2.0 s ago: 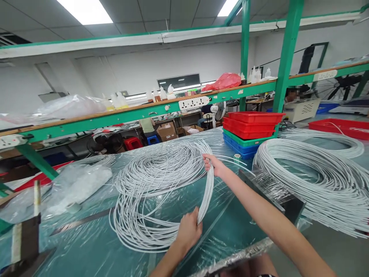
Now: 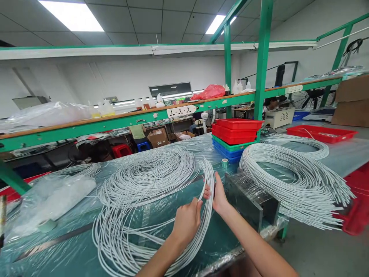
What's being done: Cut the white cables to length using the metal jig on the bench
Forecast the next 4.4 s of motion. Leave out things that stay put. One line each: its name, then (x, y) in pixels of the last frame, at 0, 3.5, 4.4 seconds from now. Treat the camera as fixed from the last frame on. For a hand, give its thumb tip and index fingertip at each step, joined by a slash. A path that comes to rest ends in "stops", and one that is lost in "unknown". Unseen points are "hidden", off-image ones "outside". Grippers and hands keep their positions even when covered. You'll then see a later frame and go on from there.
bundle of cut white cables: (208, 204) (220, 163) (218, 166)
few loose white cable strands: hidden (151, 207) (140, 210)
left hand: (199, 203)/(199, 209) (210, 185)/(207, 183) (184, 196)/(181, 192)
right hand: (216, 170)/(206, 181) (223, 181)/(220, 178) (236, 202)/(230, 193)

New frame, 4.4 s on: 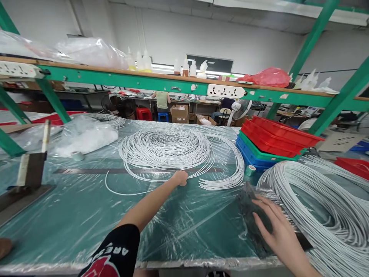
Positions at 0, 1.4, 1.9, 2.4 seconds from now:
few loose white cable strands: (151, 182) (219, 151) hidden hidden
right hand: (255, 220)/(250, 206) (227, 124)/(227, 127) (222, 138)/(224, 138) (261, 203)/(257, 192)

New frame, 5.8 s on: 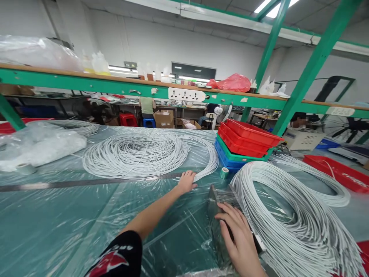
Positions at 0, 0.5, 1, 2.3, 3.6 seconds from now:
single white cable: hidden outside outside (161, 211) (99, 231)
left hand: (196, 187)/(196, 179) outside outside (213, 215)/(213, 221) (215, 235)/(212, 231)

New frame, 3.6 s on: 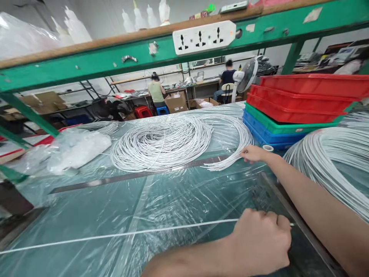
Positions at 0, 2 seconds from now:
left hand: (282, 238)/(276, 233) (282, 234)/(273, 224)

